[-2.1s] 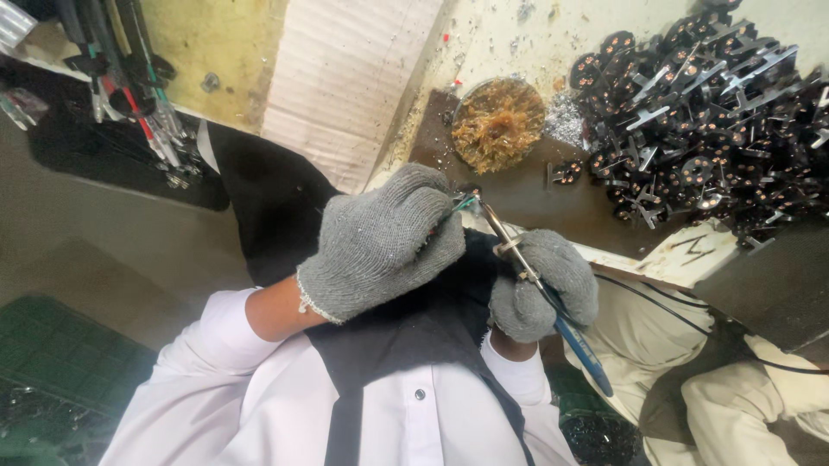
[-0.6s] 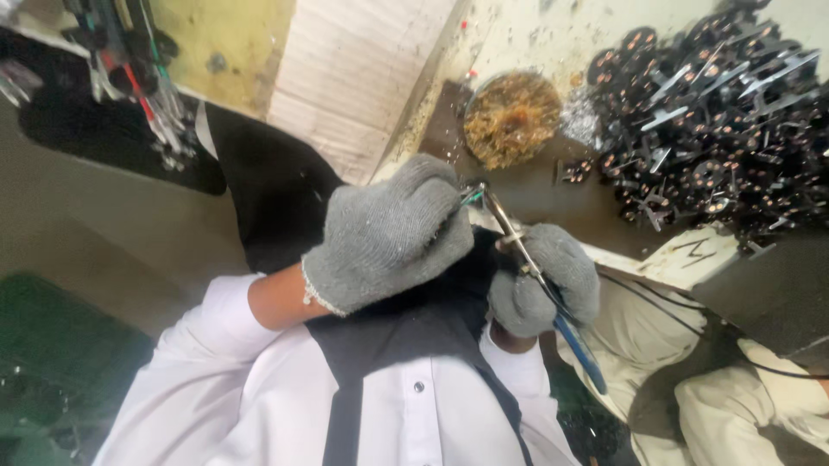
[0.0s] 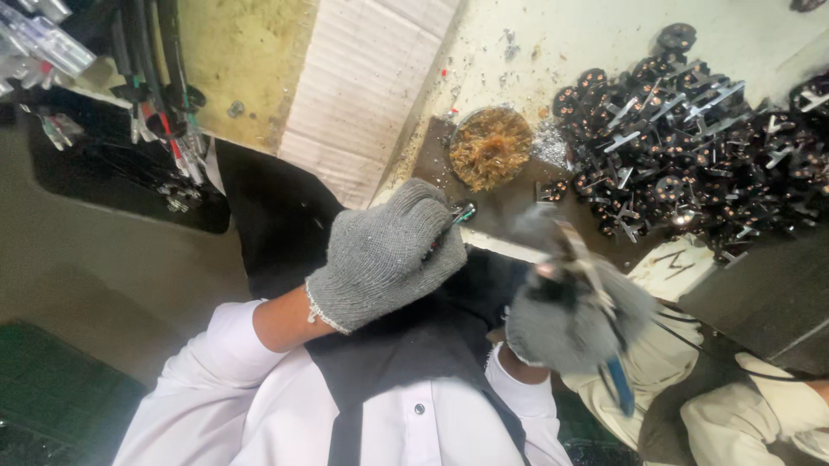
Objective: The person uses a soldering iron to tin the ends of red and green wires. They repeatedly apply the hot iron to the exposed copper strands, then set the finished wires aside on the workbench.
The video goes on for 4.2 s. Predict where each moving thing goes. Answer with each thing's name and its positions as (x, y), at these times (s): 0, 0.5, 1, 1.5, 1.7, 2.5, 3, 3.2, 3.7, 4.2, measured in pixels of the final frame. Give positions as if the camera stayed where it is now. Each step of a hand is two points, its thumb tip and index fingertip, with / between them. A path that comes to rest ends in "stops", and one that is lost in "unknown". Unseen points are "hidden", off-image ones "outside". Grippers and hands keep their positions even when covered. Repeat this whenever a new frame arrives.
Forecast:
blue-handled soldering iron: (602, 306) (578, 297) (508, 259) (579, 283) (560, 265) (554, 271) (523, 267) (533, 269) (580, 255) (523, 235)
black cable with red, green and white wires: (453, 217) (458, 217) (453, 217) (459, 212) (458, 212) (460, 245) (470, 251) (464, 257) (462, 247) (460, 201)
round black connector with copper contacts: (466, 208) (470, 211) (463, 213) (469, 206) (469, 207) (467, 223) (484, 230) (480, 232) (473, 238) (475, 213)
left hand: (453, 234)/(440, 229) (470, 219)/(455, 211) (465, 226)/(447, 215) (456, 228)/(444, 220) (451, 223)/(440, 218) (452, 264)/(453, 245) (461, 279)/(462, 260) (456, 282)/(454, 263) (457, 265)/(451, 243) (460, 205)/(444, 188)
right hand: (582, 295)/(586, 268) (528, 263)/(556, 241) (491, 268)/(510, 238) (563, 274)/(522, 255) (527, 249)/(519, 254) (483, 258)/(502, 256) (467, 252)/(495, 248) (489, 265)/(525, 266) (553, 255)/(573, 252) (454, 235)/(484, 233)

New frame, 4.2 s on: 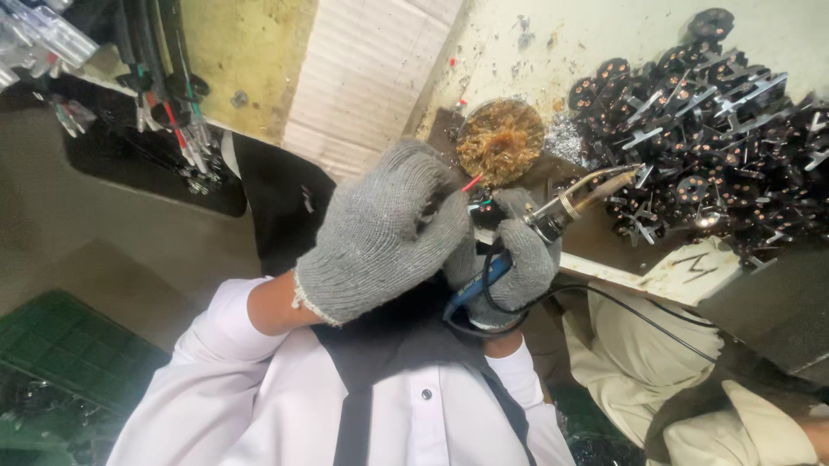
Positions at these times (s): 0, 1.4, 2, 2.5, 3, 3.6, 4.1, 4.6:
blue-handled soldering iron: (534, 230) (549, 302) (521, 305) (540, 295) (540, 293) (517, 299) (550, 290) (622, 291)
black cable with red, green and white wires: (469, 194) (462, 209) (459, 208) (461, 206) (464, 208) (465, 206) stops
round black connector with copper contacts: (484, 207) (470, 206) (466, 205) (467, 204) (472, 208) (470, 205) (470, 203) (472, 197)
left hand: (467, 198)/(452, 181) (460, 228)/(445, 214) (465, 227)/(448, 207) (467, 222)/(451, 207) (466, 229)/(452, 211) (470, 225)/(453, 206) (468, 225)/(453, 212) (462, 218)/(451, 203)
right hand: (462, 229)/(495, 227) (529, 282)/(519, 253) (507, 279)/(507, 262) (534, 271)/(524, 259) (528, 284)/(536, 258) (514, 270)/(510, 264) (530, 271)/(517, 255) (631, 279)/(615, 255)

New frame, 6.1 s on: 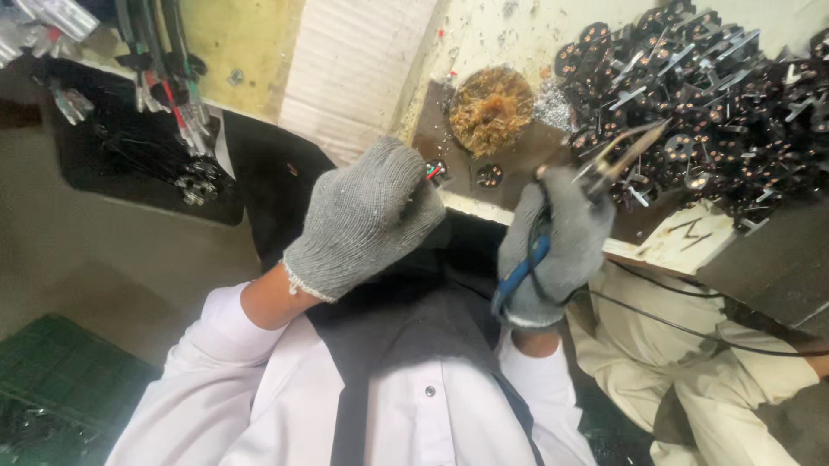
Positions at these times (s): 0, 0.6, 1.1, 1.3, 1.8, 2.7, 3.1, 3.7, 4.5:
blue-handled soldering iron: (576, 205) (563, 195) (553, 196) (566, 198) (578, 217) (528, 248) (540, 244) (553, 232) (550, 235)
black cable with red, green and white wires: (429, 172) (397, 192) hidden hidden hidden hidden hidden hidden hidden
black cable with red, green and white wires: hidden hidden hidden hidden hidden (463, 260) (464, 246) (465, 237) (470, 251)
left hand: (425, 189)/(407, 187) (371, 221)/(365, 202) unknown
right hand: (535, 188)/(546, 176) (514, 182)/(523, 175) (526, 175)/(545, 165) (545, 185)/(575, 170) (540, 203)/(561, 199) (522, 250)/(541, 220) (481, 244)/(486, 228) (492, 237)/(554, 215) (485, 236)/(535, 224)

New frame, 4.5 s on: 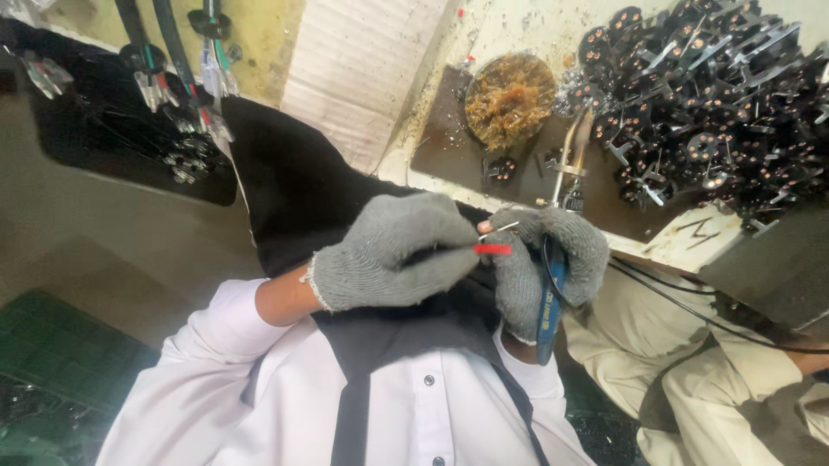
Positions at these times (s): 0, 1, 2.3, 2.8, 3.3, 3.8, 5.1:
blue-handled soldering iron: (560, 230) (537, 241) (523, 273) (537, 277) (542, 268) (554, 266) (526, 265)
black cable with red, green and white wires: (477, 246) (460, 202) (456, 192) (459, 192) (457, 194) (460, 193) (462, 187)
round black connector with copper contacts: (501, 168) (501, 168) (473, 167) stops
left hand: (475, 259)/(469, 244) (470, 212)/(457, 195) (466, 204)/(454, 186) (460, 204)/(447, 195) (464, 207)/(445, 196) (465, 202)/(451, 197) (465, 197)/(450, 190)
right hand: (491, 229)/(545, 219) (485, 230)/(537, 234) (509, 248)/(518, 237) (516, 245)/(520, 238) (520, 251)/(526, 232) (539, 265)/(543, 233) (525, 233)/(519, 215)

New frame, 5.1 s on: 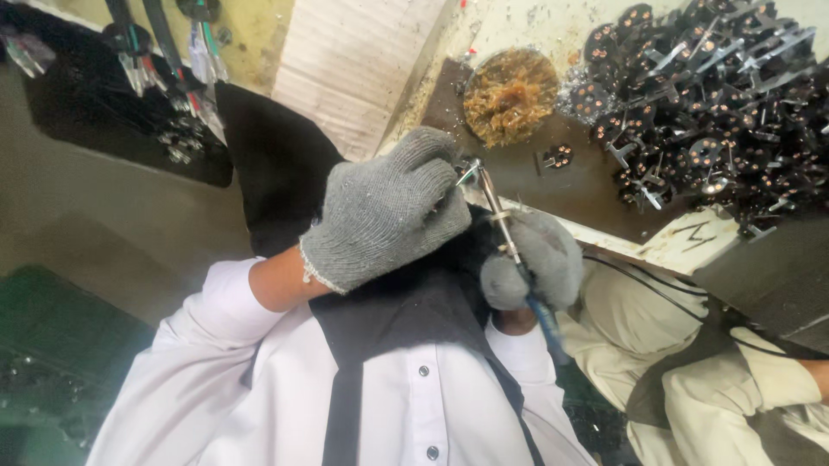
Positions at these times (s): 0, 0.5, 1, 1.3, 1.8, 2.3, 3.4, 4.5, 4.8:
blue-handled soldering iron: (521, 261) (715, 361) (622, 261) (582, 258) (570, 242) (520, 253) (567, 231) (521, 221) (506, 204)
black cable with red, green and white wires: (459, 181) (464, 178) (465, 183) (468, 188) (466, 184) (462, 214) (481, 216) (469, 187) (471, 172)
round black connector with copper contacts: (469, 167) (474, 164) (475, 173) (479, 176) (477, 170) (476, 192) (483, 202) (479, 198) (477, 193)
left hand: (462, 192)/(447, 184) (459, 192)/(445, 187) (472, 196)/(455, 188) (461, 208)/(447, 201) (470, 194)/(455, 185) (454, 239)/(460, 213) (474, 238)/(467, 216) (462, 186)/(460, 173) (463, 179)/(467, 166)
right hand: (521, 230)/(516, 211) (658, 305)/(671, 287) (526, 229)/(547, 221) (496, 216)/(520, 209) (511, 231)/(548, 228) (485, 232)/(519, 232) (500, 218)/(525, 221) (495, 212)/(493, 186) (453, 198)/(485, 178)

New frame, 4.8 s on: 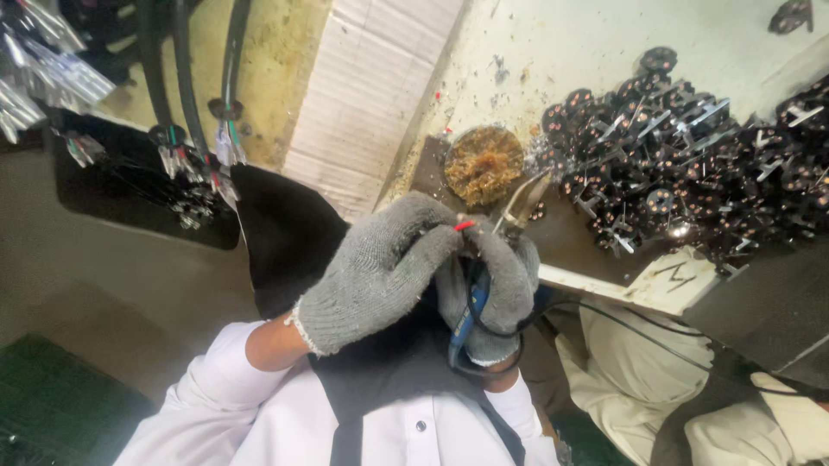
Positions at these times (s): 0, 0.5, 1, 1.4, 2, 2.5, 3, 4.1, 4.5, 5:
blue-handled soldering iron: (492, 256) (493, 255) (508, 264) (512, 268) (511, 325) (537, 324) (561, 313) (505, 320) (562, 296) (583, 269)
round black connector with copper contacts: (465, 247) (460, 239) (455, 231) (454, 232) (457, 233) (457, 234) hidden hidden (457, 232) (458, 230)
left hand: (448, 236)/(452, 224) (452, 232)/(451, 222) (451, 255)/(439, 243) (454, 253)/(439, 243) (456, 255)/(442, 251) (466, 254)/(451, 239) (458, 267)/(446, 249) (454, 255)/(439, 245) (451, 248)/(440, 241) (458, 241)/(447, 234)
right hand: (444, 253)/(471, 234) (445, 239)/(467, 228) (471, 235)/(481, 232) (488, 247)/(495, 239) (494, 312)/(496, 289) (505, 302)/(501, 274) (529, 295)/(522, 267) (492, 296)/(494, 276) (551, 279)/(545, 264) (569, 251)/(591, 241)

